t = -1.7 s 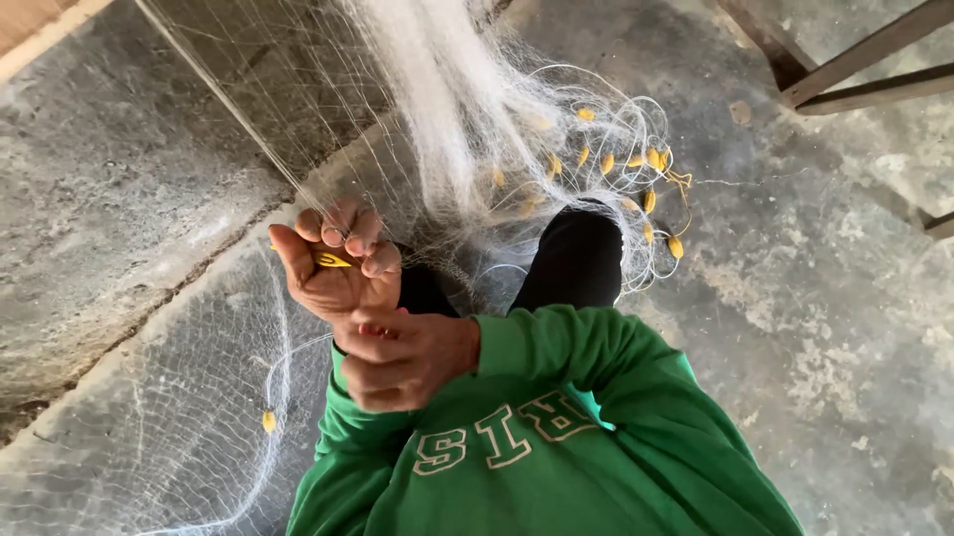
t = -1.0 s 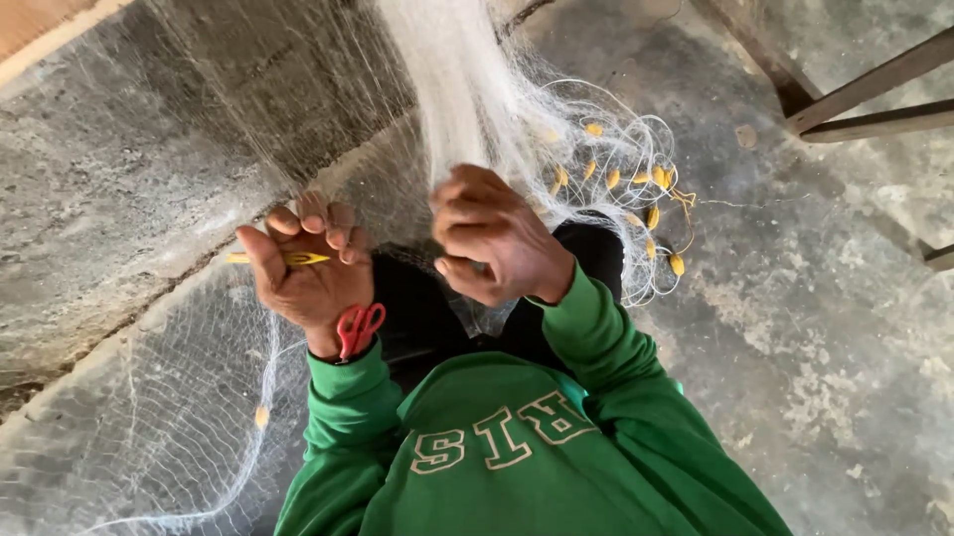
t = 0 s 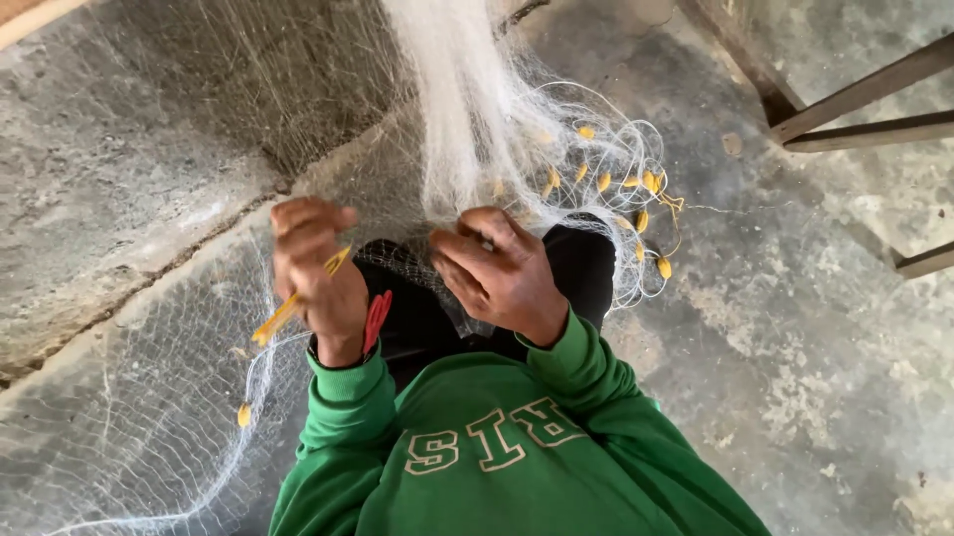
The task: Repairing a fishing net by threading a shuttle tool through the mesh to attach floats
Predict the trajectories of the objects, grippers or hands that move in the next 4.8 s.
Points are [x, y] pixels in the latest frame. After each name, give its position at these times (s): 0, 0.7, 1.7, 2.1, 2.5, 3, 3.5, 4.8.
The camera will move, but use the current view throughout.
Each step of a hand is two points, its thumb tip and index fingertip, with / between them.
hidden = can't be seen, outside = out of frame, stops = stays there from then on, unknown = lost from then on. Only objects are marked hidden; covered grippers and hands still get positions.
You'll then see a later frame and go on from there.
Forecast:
yellow netting shuttle: [301, 296] [309, 290] [337, 294] [464, 232] [407, 235] [412, 256] [417, 277] [440, 264]
white fishing net with yellow floats: [470, 149] [465, 154] [463, 153] [454, 149] [449, 137] [448, 153] [442, 158] [452, 157]
small red-handled scissors: [376, 320] [388, 334] [406, 334] [383, 337] [374, 341] [374, 329] [354, 348] [370, 347]
left hand: [308, 262]/[339, 230] [300, 265]/[333, 222] [318, 283]/[357, 221] [307, 293]/[304, 222] [329, 250]/[290, 230] [346, 228]/[319, 225] [321, 233]/[285, 221] [357, 240]/[330, 253]
right hand: [440, 252]/[428, 242] [459, 258]/[449, 231] [371, 287]/[359, 267] [482, 213]/[469, 209] [392, 246]/[402, 246] [422, 271]/[427, 271] [408, 276]/[403, 283] [431, 266]/[427, 274]

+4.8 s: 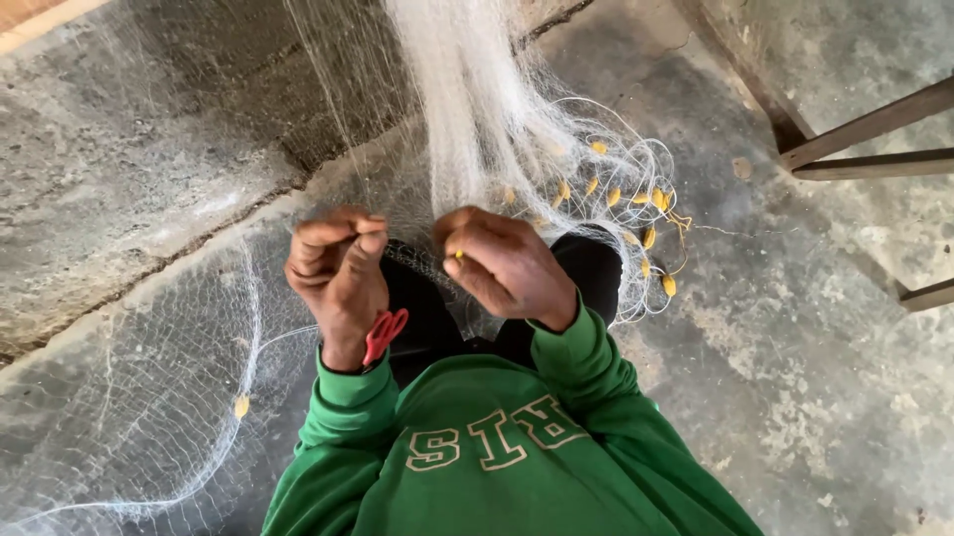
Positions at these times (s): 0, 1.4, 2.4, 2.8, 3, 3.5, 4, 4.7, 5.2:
yellow netting shuttle: [459, 256] [459, 193] [503, 200] [563, 188] [452, 225] [436, 222] [471, 218] [556, 204] [575, 202]
white fishing net with yellow floats: [477, 155] [486, 135] [469, 161] [468, 162] [460, 164] [454, 160] [443, 164] [450, 165] [454, 164]
small red-handled scissors: [383, 335] [430, 328] [396, 325] [414, 323] [417, 326] [411, 322] [398, 323] stops
left hand: [378, 230]/[352, 240] [468, 251]/[444, 229] [356, 223]/[375, 222] [398, 229]/[365, 203] [418, 233]/[369, 204] [412, 220]/[353, 188] [387, 213]/[339, 194] [385, 209]/[335, 199] [387, 209]/[342, 205]
right hand: [451, 258]/[445, 265] [468, 181]/[463, 177] [490, 199]/[482, 212] [653, 201]/[651, 183] [421, 221]/[419, 212] [422, 210]/[409, 213] [442, 208]/[435, 217] [532, 201]/[530, 211] [554, 199]/[549, 207]

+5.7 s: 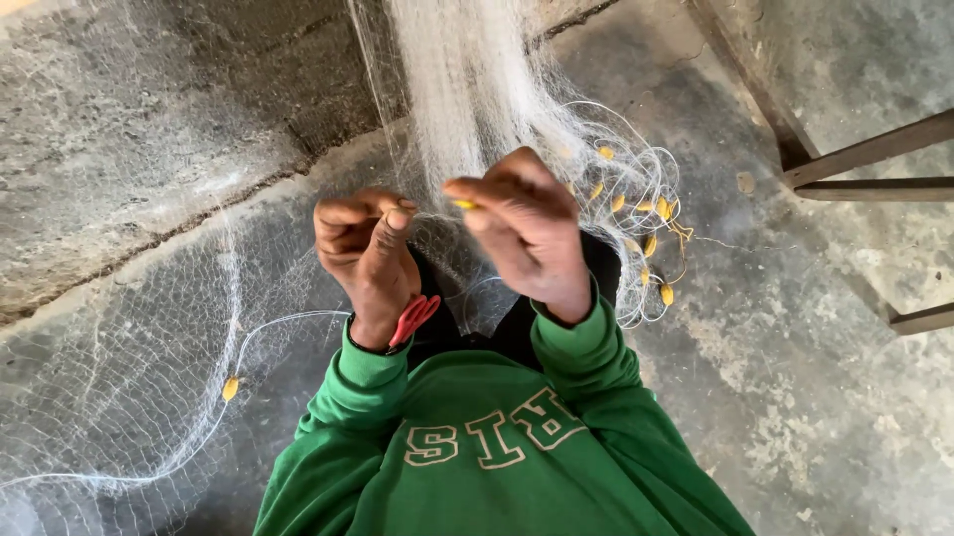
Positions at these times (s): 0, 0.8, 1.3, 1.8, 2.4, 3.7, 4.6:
yellow netting shuttle: [467, 205] [401, 230] [432, 199] [440, 242] [446, 262] [425, 200] [458, 221]
white fishing net with yellow floats: [480, 149] [472, 129] [473, 147] stops
small red-handled scissors: [413, 319] [416, 310] [385, 313] [401, 316] [398, 314] [391, 314] [406, 317]
left hand: [404, 207]/[364, 221] [398, 217]/[369, 231] [384, 202]/[349, 213] [406, 206]/[370, 213] [408, 208]/[368, 223] [388, 203]/[359, 216] [411, 202]/[378, 217]
right hand: [482, 205]/[456, 188] [405, 238]/[387, 237] [456, 184]/[433, 198] [433, 235]/[425, 236] [459, 260]/[443, 262] [442, 191]/[426, 202] [466, 208]/[452, 213]

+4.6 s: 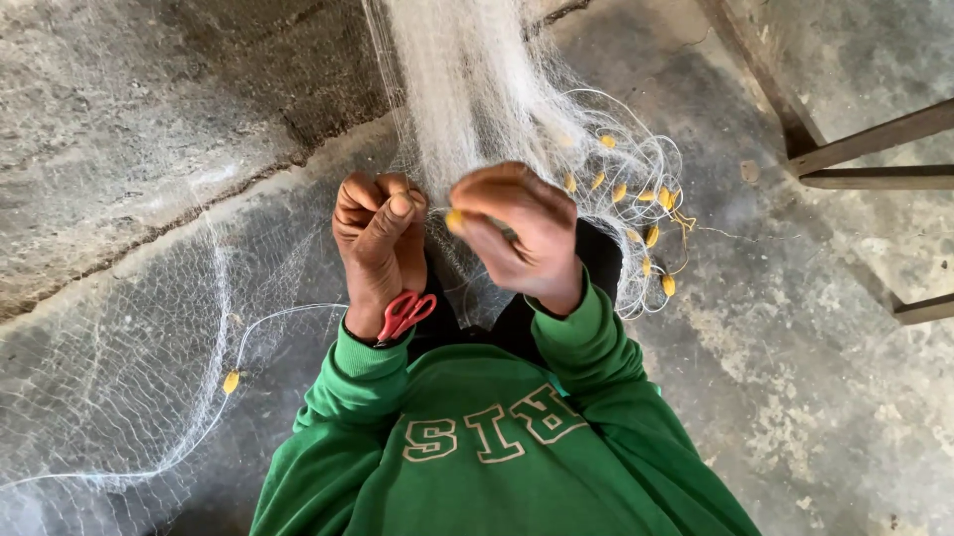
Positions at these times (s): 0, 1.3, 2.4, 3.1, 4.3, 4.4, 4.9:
yellow netting shuttle: [455, 220] [393, 374] [417, 221] [465, 279] [456, 201] [455, 195] [484, 230]
white fishing net with yellow floats: [477, 143] [480, 144] [467, 147] [467, 147] [492, 139] [498, 103] [487, 131]
small red-handled scissors: [404, 316] [423, 296] [413, 316] [412, 311] [405, 308] [406, 313] [388, 313]
left hand: [407, 198]/[374, 214] [412, 202]/[380, 210] [337, 265]/[373, 223] [375, 222]/[386, 211] [384, 211]/[373, 207] [387, 216]/[377, 209] [359, 212]/[336, 213]
right hand: [463, 206]/[448, 212] [378, 408]/[375, 397] [428, 211]/[424, 222] [468, 290]/[470, 303] unknown

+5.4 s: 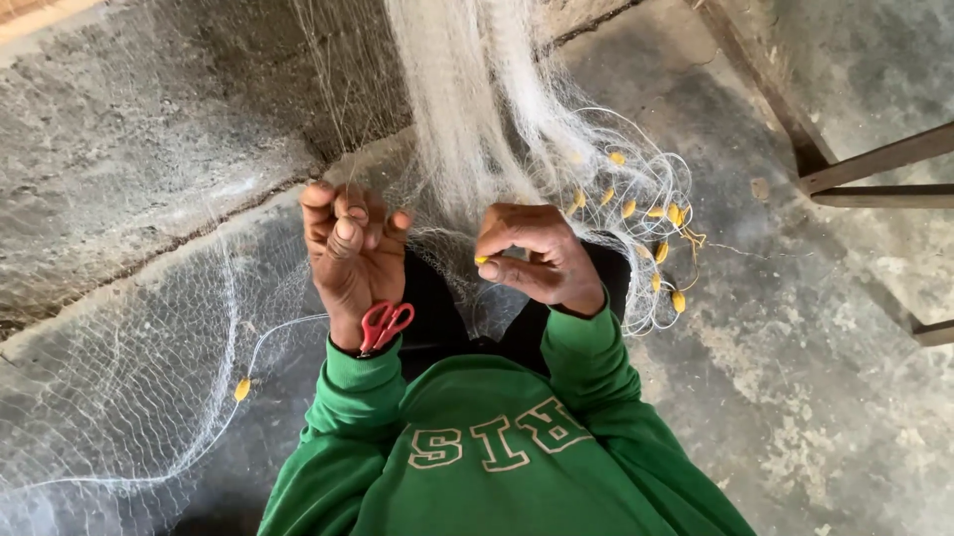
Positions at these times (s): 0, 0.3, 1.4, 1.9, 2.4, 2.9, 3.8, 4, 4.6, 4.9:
yellow netting shuttle: [481, 261] [475, 264] [466, 205] [499, 266] [525, 491] [423, 397] [434, 206] [426, 214] [408, 292] [559, 237]
white fishing net with yellow floats: [486, 155] [488, 155] [485, 134] [488, 140] [488, 154] [488, 155] [473, 138] [471, 138] [473, 146] [475, 156]
small red-handled scissors: [383, 325] [382, 327] [403, 328] [412, 319] [407, 303] [410, 311] [418, 327] [417, 330] [415, 318] [396, 308]
left hand: [349, 227]/[328, 198] [345, 242]/[325, 193] [374, 264]/[362, 214] [395, 241]/[387, 217] [386, 219]/[371, 196] [359, 240]/[367, 194] [448, 299]/[374, 240] [432, 303]/[371, 240] [373, 219]/[401, 216] [357, 202]/[347, 200]
right hand: [478, 269]/[468, 262] [474, 272]/[463, 266] [441, 197]/[457, 162] [498, 283]/[492, 290] [518, 497]/[502, 504] [430, 398]/[419, 381] [414, 197]/[423, 205] [407, 208]/[419, 212] [405, 252]/[402, 258] [551, 247]/[537, 237]

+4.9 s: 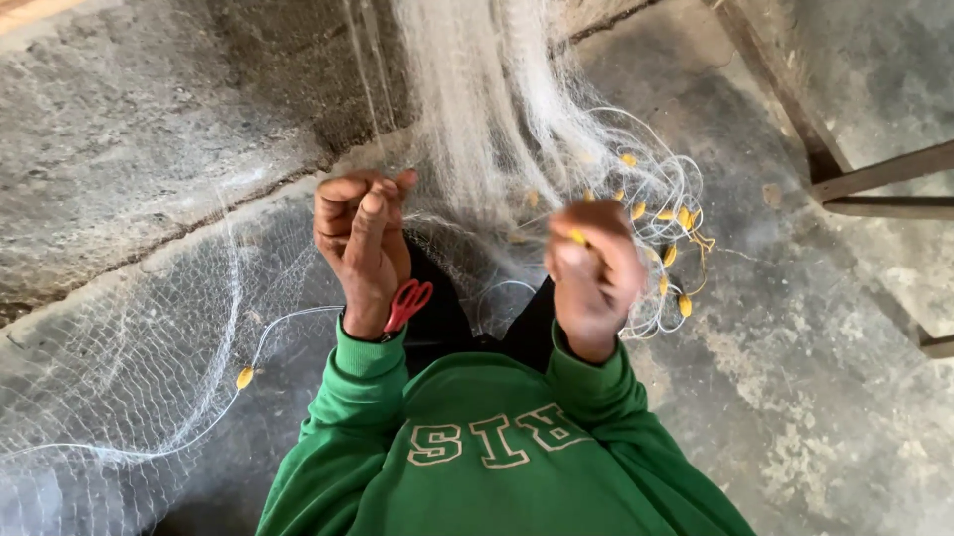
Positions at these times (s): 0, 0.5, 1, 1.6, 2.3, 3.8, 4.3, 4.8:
yellow netting shuttle: [577, 238] [471, 262] [450, 282] [442, 334] hidden [603, 415] [481, 338] [506, 221]
white fishing net with yellow floats: [492, 152] [502, 153] [505, 154] [508, 151] [493, 135] [506, 148] [510, 152] [516, 152]
small red-handled scissors: [407, 304] [415, 302] [418, 304] [408, 311] [419, 315] [406, 295] [417, 317] [418, 323]
left hand: [372, 196]/[361, 193] [384, 211]/[367, 197] [387, 216]/[374, 212] [368, 231]/[385, 206] [333, 210]/[408, 210] [346, 194]/[381, 208] [336, 248]/[363, 216] [343, 254]/[366, 228]
right hand: [568, 248]/[555, 237] [469, 263]/[456, 247] [454, 276]/[429, 261] [443, 349]/[417, 298] [437, 196]/[388, 170] [600, 407]/[587, 422] [489, 337]/[474, 337] [521, 223]/[510, 216]

